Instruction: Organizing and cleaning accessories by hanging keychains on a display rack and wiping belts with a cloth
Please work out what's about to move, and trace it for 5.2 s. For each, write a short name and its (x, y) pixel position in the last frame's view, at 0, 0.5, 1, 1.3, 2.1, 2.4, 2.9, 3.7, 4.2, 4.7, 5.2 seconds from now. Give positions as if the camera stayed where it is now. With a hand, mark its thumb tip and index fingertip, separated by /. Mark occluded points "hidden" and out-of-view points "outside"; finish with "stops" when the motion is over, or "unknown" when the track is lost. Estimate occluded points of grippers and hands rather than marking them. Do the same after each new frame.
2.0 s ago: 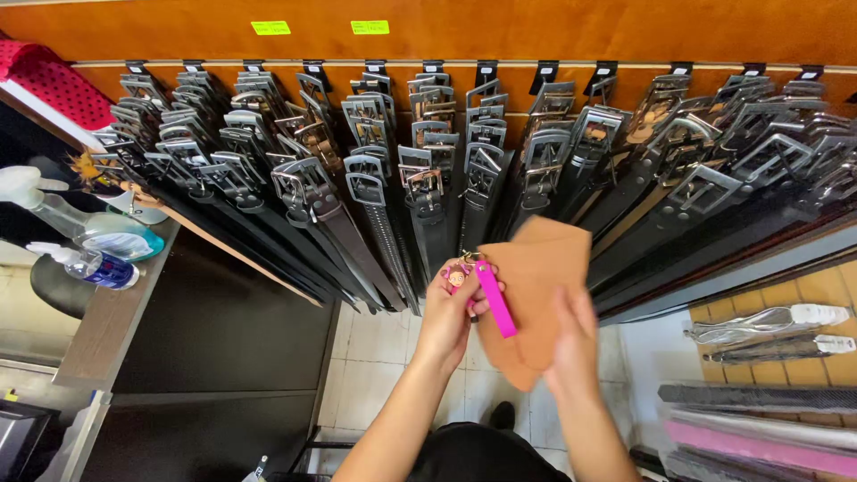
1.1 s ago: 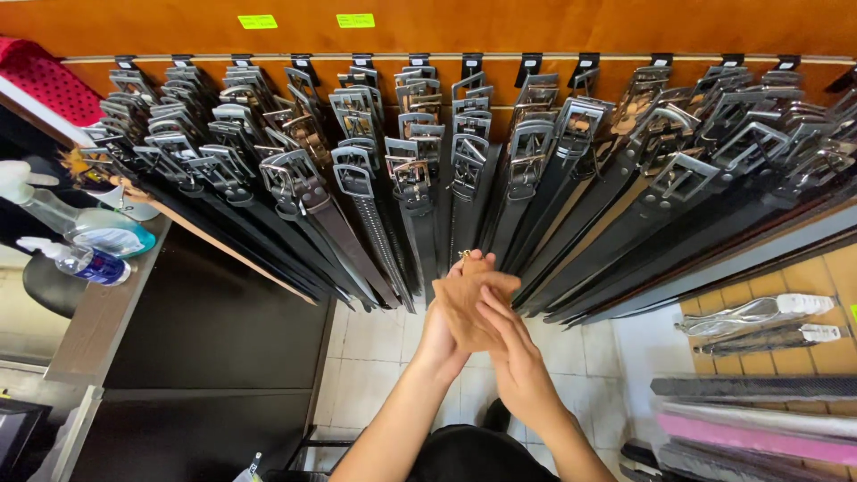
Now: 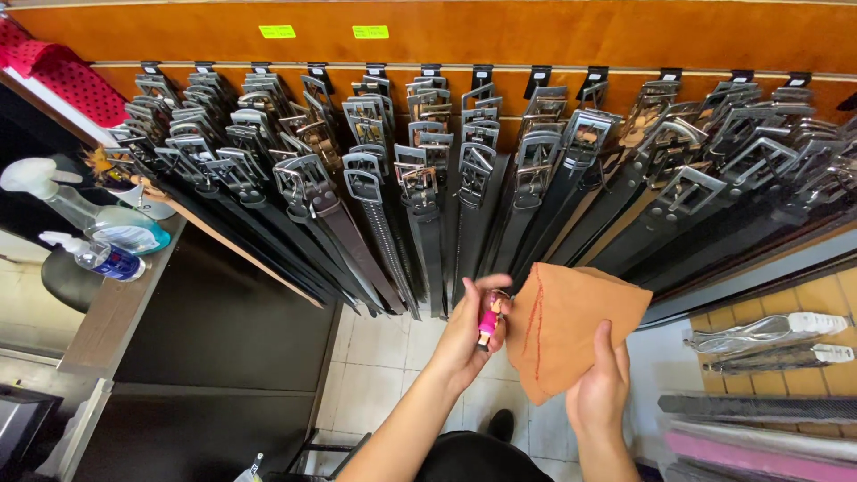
pink doll keychain with pink strap: (491, 317) (507, 308) (474, 281) (491, 297) (553, 289) (542, 281) (524, 329) (512, 322) (380, 187) (309, 207) (263, 99)
orange cleaning cloth: (576, 324) (587, 289) (496, 326) (603, 316) outside (781, 121) (766, 131) stops
left hand: (466, 277)/(510, 283) (478, 278)/(503, 261) (434, 264)/(476, 242) (452, 262)/(490, 244) (519, 238)/(569, 236) (523, 220)/(580, 230) (522, 281)/(558, 295) (527, 347)/(519, 301) (360, 234)/(346, 195) (331, 195)/(305, 149) (291, 112)/(284, 72)
right hand: (608, 326)/(603, 298) (568, 332)/(551, 330) (538, 361)/(502, 317) (618, 327)/(614, 314) outside (704, 164)/(715, 152) (530, 331)/(530, 316) (526, 291)/(528, 299) (387, 150)/(405, 156) (292, 148)/(317, 152) (199, 20)/(218, 47)

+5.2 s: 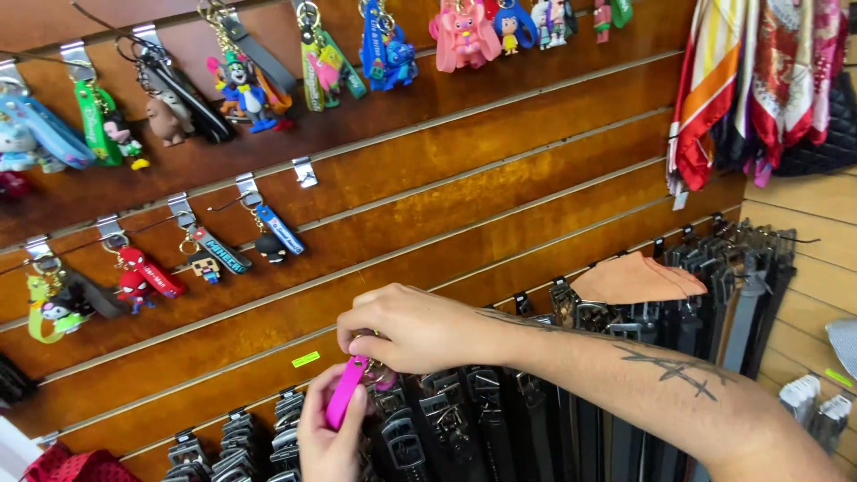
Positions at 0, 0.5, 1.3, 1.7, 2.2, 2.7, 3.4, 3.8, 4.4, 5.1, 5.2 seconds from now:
pink doll keychain with pink strap: (356, 384) (339, 390) (330, 446) (351, 425) (312, 256) (322, 220) (322, 219) (322, 219) hidden hidden hidden
left hand: (362, 391)/(348, 367) (309, 404)/(299, 391) (268, 418)/(277, 402) (340, 411)/(358, 374) (327, 278)/(298, 253) (334, 247)/(308, 230) (365, 465)/(417, 431) outside/(434, 468) outside outside outside
right hand: (354, 343)/(356, 355) (346, 343)/(348, 356) (311, 369)/(315, 377) (316, 370)/(327, 375) (304, 202)/(299, 197) (313, 170)/(311, 168) (357, 236)/(363, 231) (429, 345)/(426, 331) outside outside outside

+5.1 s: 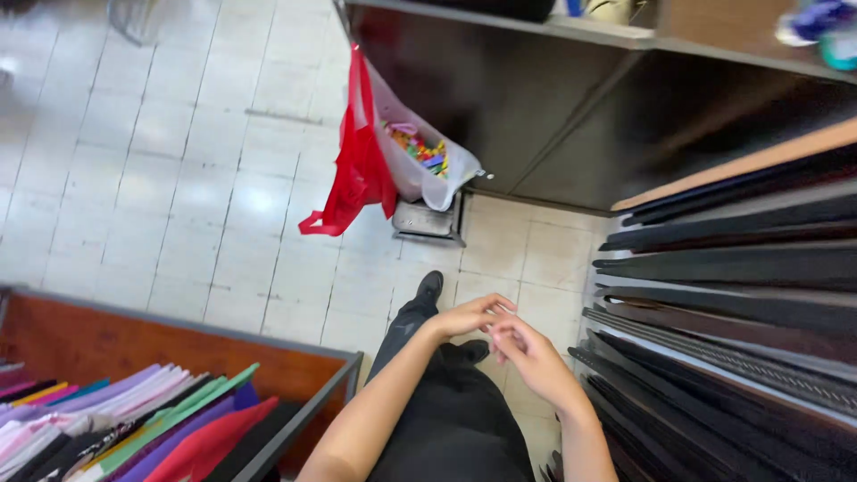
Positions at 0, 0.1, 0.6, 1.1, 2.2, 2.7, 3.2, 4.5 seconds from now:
purple figure keychain with purple strap: (433, 162) (433, 162) (433, 162) (417, 145) (538, 234) (656, 367) outside outside
white plastic bag of keychains: (422, 154) (422, 154) (422, 136) (406, 126) (431, 149) stops
left hand: (502, 320)/(515, 312) (479, 291)/(485, 285) (399, 168)/(406, 149) (411, 164)/(401, 168) (539, 229)/(550, 230) (657, 360)/(668, 363) outside outside
right hand: (496, 335)/(489, 339) (474, 301)/(467, 300) (429, 157)/(427, 146) (418, 142)/(422, 136) (549, 253)/(547, 244) (648, 430)/(662, 420) outside outside

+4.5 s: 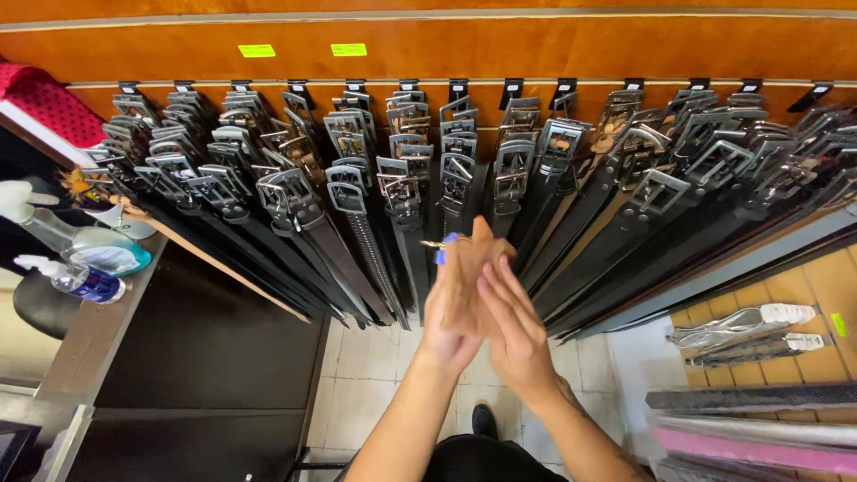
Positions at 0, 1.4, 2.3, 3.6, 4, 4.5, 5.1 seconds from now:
orange cleaning cloth: (474, 278) (462, 293) (539, 298) (527, 279) (502, 295) (575, 313) (547, 304)
purple figure keychain with purple strap: (445, 249) (449, 298) (484, 294) (509, 308) (505, 313) (500, 319) (492, 306)
left hand: (451, 256)/(483, 233) (422, 257)/(457, 238) (462, 254)/(493, 248) (517, 328)/(509, 311) (510, 321)/(505, 321) (484, 294)/(478, 329) (475, 274)/(472, 321)
right hand: (497, 307)/(482, 281) (507, 308)/(470, 287) (555, 287)/(503, 272) (544, 272)/(538, 273) (539, 314)/(510, 291) (601, 296)/(610, 288) (575, 297)/(573, 277)

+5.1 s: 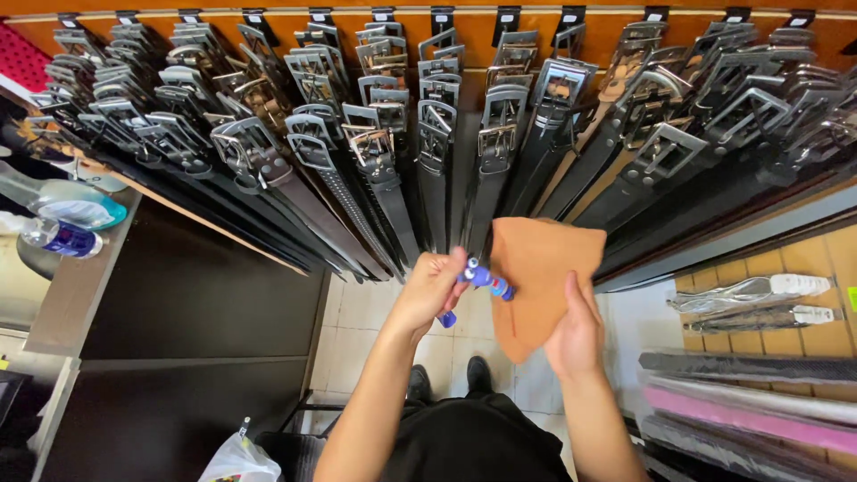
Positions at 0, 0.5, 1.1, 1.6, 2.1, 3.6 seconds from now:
orange cleaning cloth: (541, 278) outside (721, 60) stops
purple figure keychain with purple strap: (479, 280) (509, 292) (521, 266) (495, 303) (412, 285) (303, 191)
left hand: (462, 245)/(458, 295) (496, 265)/(488, 312) (502, 286)/(505, 304) (486, 305)/(478, 304) (427, 289)/(415, 280) (290, 179)/(329, 211)
right hand: (572, 272)/(572, 249) outside (522, 299)/(504, 252) (491, 313)/(493, 286) (437, 277)/(435, 273) (262, 135)/(280, 171)

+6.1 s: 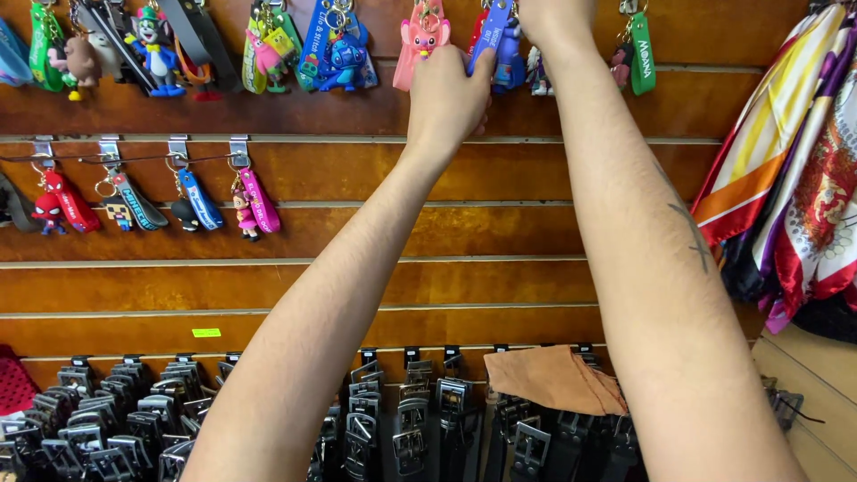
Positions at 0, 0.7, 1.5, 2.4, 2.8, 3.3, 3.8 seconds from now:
left hand: (490, 49)/(481, 93) (448, 259)/(421, 291) outside outside outside outside outside

